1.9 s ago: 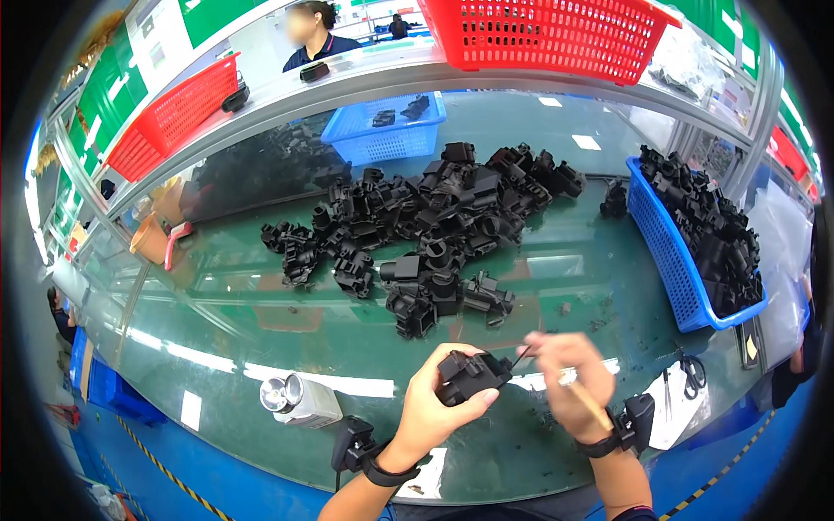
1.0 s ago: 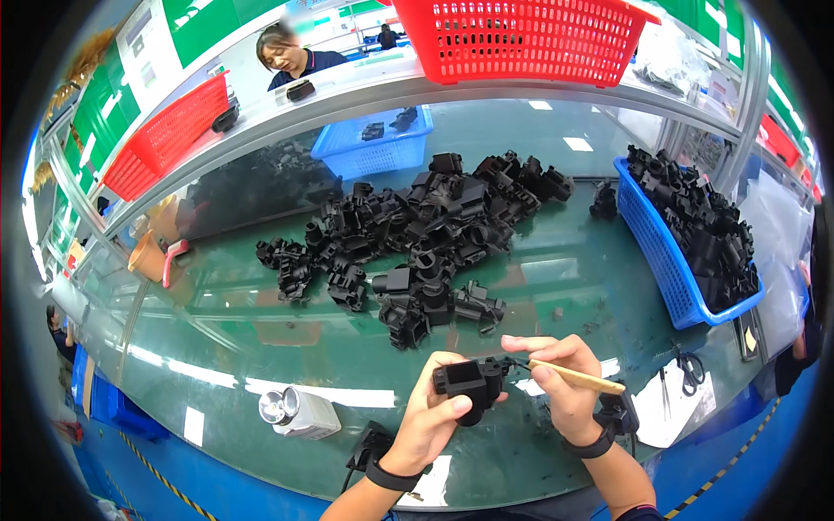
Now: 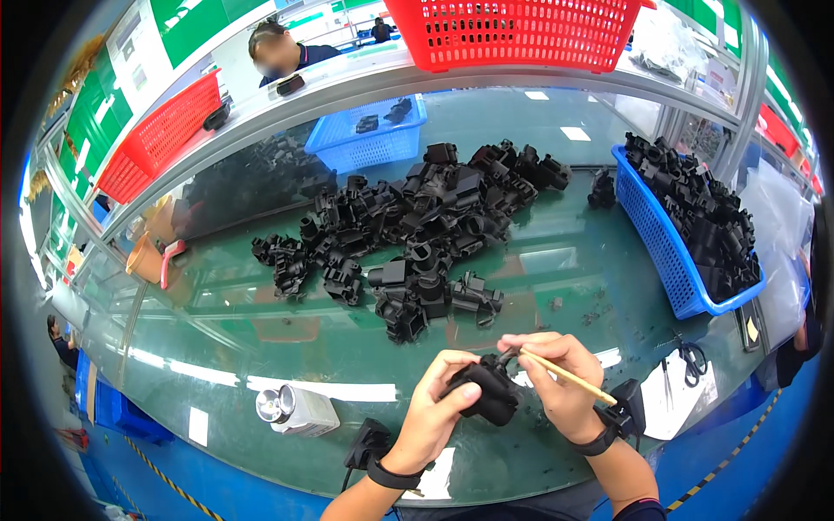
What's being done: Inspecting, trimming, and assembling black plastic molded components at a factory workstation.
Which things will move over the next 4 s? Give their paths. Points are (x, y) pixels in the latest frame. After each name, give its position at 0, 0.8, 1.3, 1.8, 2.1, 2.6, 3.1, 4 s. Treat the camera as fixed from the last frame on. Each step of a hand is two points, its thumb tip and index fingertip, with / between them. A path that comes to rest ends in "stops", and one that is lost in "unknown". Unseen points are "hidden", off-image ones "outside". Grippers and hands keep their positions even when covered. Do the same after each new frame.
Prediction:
black plastic molded housing: (486, 389) (469, 374) (478, 383) (471, 373) (468, 371) (471, 373) (478, 384) (459, 374)
wooden-handled trimming knife: (564, 375) (543, 398) (568, 392) (568, 370) (544, 393) (530, 411) (584, 344) (556, 368)
left hand: (483, 392)/(479, 360) (474, 386)/(457, 352) (475, 388)/(458, 358) (446, 367)/(456, 350) (441, 364)/(459, 353) (457, 375)/(462, 356) (464, 380)/(465, 359) (441, 372)/(433, 348)
right hand: (518, 362)/(527, 355) (496, 387)/(502, 374) (518, 358)/(527, 352) (522, 365)/(525, 359) (501, 379)/(508, 372) (493, 384)/(501, 377) (538, 339)/(544, 342) (508, 367)/(512, 361)

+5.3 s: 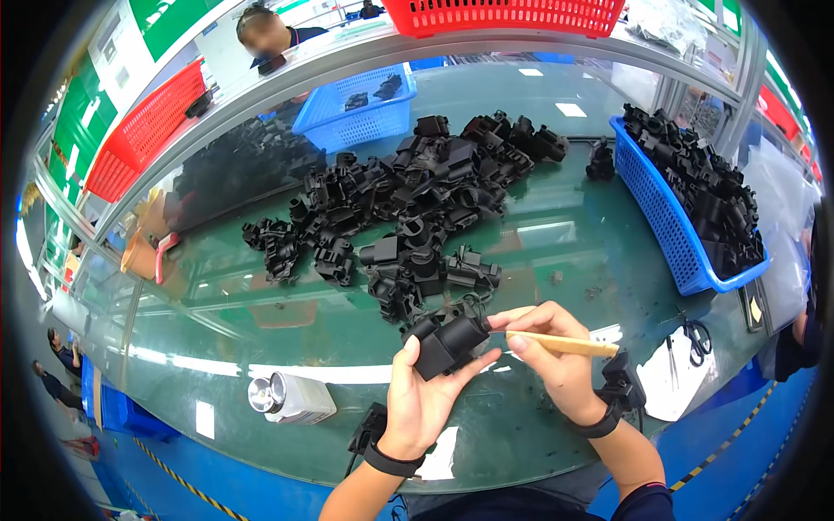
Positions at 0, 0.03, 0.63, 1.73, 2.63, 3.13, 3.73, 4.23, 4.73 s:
black plastic molded housing: (446, 341) (446, 341) (451, 340) (441, 340) (468, 348) (428, 319) (463, 343) (467, 358) (470, 359)
wooden-handled trimming knife: (560, 343) (558, 344) (556, 348) (607, 305) (557, 368) (599, 313) (545, 368) (544, 373) (541, 385)
left hand: (411, 332)/(451, 320) (410, 332)/(450, 321) (418, 340)/(445, 320) (413, 347)/(437, 310) (467, 374)/(443, 329) (398, 326)/(432, 305) (426, 331)/(471, 321) (418, 337)/(484, 334) (434, 343)/(481, 332)
right hand: (516, 335)/(517, 326) (512, 339)/(512, 329) (512, 338)/(512, 332) (570, 290)/(575, 293) (517, 336)/(522, 328) (552, 311)/(558, 311) (499, 360)/(504, 347) (497, 360)/(505, 349) (503, 365)/(505, 351)

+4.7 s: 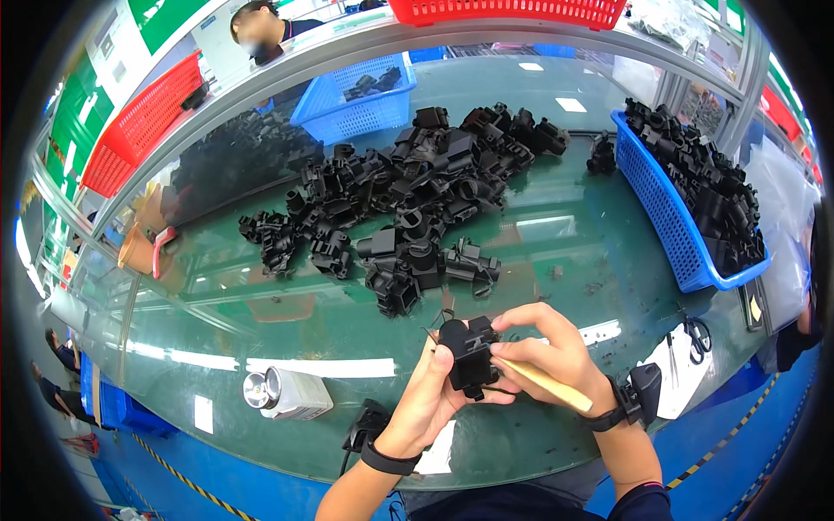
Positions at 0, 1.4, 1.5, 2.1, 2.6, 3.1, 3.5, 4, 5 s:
black plastic molded housing: (469, 354) (456, 350) (457, 350) (458, 353) (464, 357) (449, 345) stops
wooden-handled trimming knife: (541, 382) (537, 370) (537, 371) (528, 396) (572, 300) (544, 347) (536, 368) (556, 331) (559, 332)
left hand: (432, 337)/(481, 327) (435, 334)/(449, 318) (436, 334)/(448, 317) (447, 336)/(446, 318) (439, 331)/(472, 328) (437, 340)/(430, 308) (462, 347)/(432, 309) (441, 338)/(429, 307) (440, 337)/(439, 308)
right hand: (503, 361)/(505, 346) (487, 372)/(493, 357) (489, 370)/(492, 355) (489, 374)/(488, 361) (541, 294)/(538, 296) (493, 359)/(494, 351) (489, 361)/(495, 355) (510, 333)/(514, 332) (509, 331)/(515, 325)

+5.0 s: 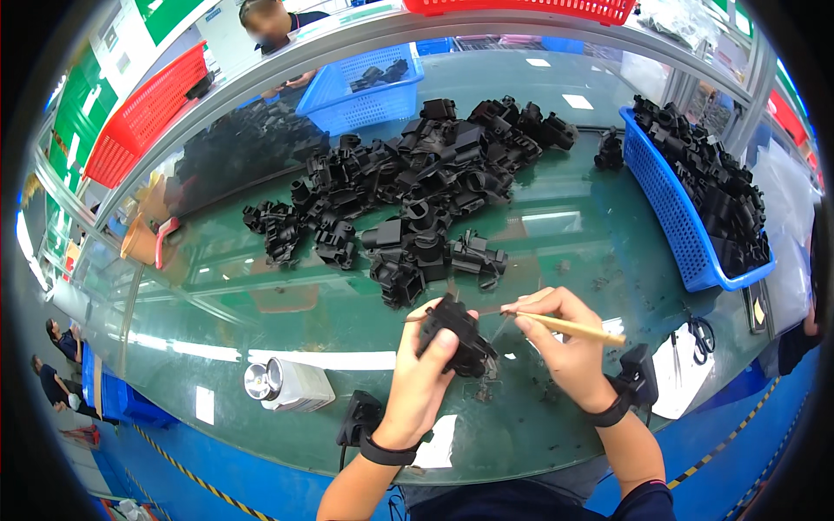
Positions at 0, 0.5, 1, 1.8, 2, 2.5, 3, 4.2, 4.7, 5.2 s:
black plastic molded housing: (456, 336) (453, 328) (453, 331) (449, 323) (450, 328) (469, 330) (462, 333) (488, 361) (481, 363) (513, 378)
wooden-handled trimming knife: (567, 327) (568, 332) (545, 352) (601, 324) (617, 300) (599, 347) (515, 340) (702, 354) (713, 387) (621, 450)
dark-handled scissors: (700, 333) (700, 333) (700, 333) (700, 333) (700, 333) (700, 333) (700, 333) (690, 332) (707, 358) (588, 420)
left hand: (447, 329)/(447, 300) (412, 311)/(459, 309) (420, 318)/(446, 308) (404, 305)/(468, 305) (406, 310)/(459, 312) (421, 312)/(478, 313) (431, 331)/(476, 317) (447, 334)/(493, 338) (445, 344)/(487, 338) (528, 426)/(508, 327)
right hand: (517, 325)/(524, 318) (513, 347)/(515, 341) (495, 352)/(497, 347) (551, 327)/(563, 327) (577, 292)/(581, 291) (570, 297)/(546, 281) (477, 339)/(479, 301) (696, 345)/(704, 341) (704, 377)/(712, 363) (575, 446)/(601, 411)

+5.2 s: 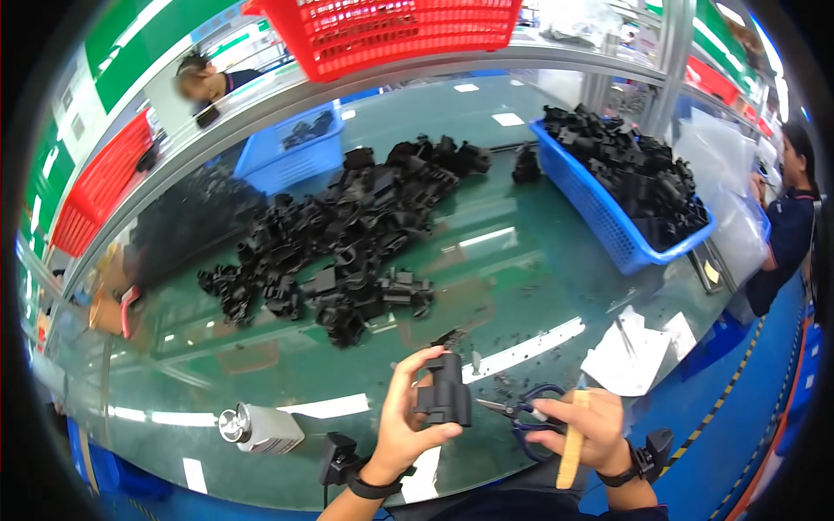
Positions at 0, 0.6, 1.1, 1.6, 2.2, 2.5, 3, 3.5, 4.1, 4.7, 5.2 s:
black plastic molded housing: (444, 391) (442, 405) (446, 410) (448, 411) (450, 414) (451, 415) (453, 417) (447, 392) (444, 420) (447, 431) (451, 435)
wooden-handled trimming knife: (573, 436) (575, 443) (586, 443) (585, 446) (587, 451) (584, 451) (600, 410) (513, 413) (533, 416) (543, 407) (536, 429)
dark-handled scissors: (529, 415) (520, 429) (527, 433) (525, 434) (529, 437) (525, 437) (557, 383) (543, 371) stops
left hand: (468, 431)/(431, 347) (473, 456)/(435, 371) (469, 462)/(446, 377) (471, 465)/(448, 379) (472, 463)/(452, 381) (474, 464)/(453, 385) (475, 467)/(454, 386) (481, 433)/(444, 364) (420, 398)/(462, 378) (427, 405)/(473, 395) (432, 422)/(475, 392)
right hand: (527, 442)/(539, 405) (531, 450)/(534, 415) (538, 455)/(538, 417) (538, 456)/(539, 421) (543, 456)/(541, 424) (541, 458)/(539, 425) (565, 405)/(578, 375) (470, 422)/(478, 371) (491, 412)/(475, 393) (497, 403)/(495, 396) (485, 424)/(486, 417)

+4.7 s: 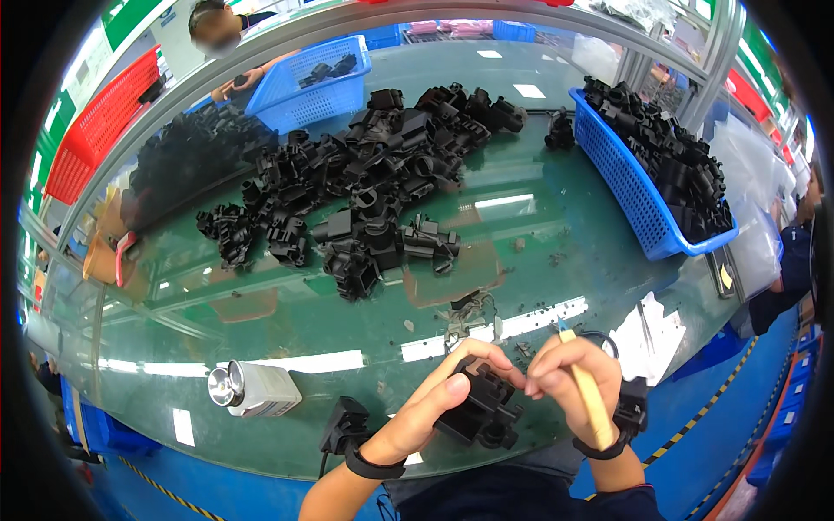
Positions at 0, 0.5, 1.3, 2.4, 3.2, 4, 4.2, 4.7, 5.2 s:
black plastic molded housing: (480, 405) (484, 409) (475, 380) (483, 384) (497, 400) (474, 373) stops
wooden-handled trimming knife: (585, 386) (575, 409) (550, 440) (600, 383) (572, 395) (603, 400) (595, 411) (593, 422) (579, 398)
left hand: (465, 374)/(508, 365) (470, 394)/(508, 362) (504, 402)/(479, 353) (507, 403)/(487, 351) (520, 434)/(497, 363) (500, 412)/(457, 328) (493, 412)/(455, 326) (500, 404)/(470, 332) (475, 356)/(477, 344)
right hand: (537, 377)/(534, 369) (521, 400)/(524, 392) (498, 420)/(509, 390) (551, 379)/(553, 376) (516, 385)/(533, 372) (546, 401)/(559, 390) (535, 412)/(552, 402) (529, 409)/(544, 401) (535, 363)/(534, 341)

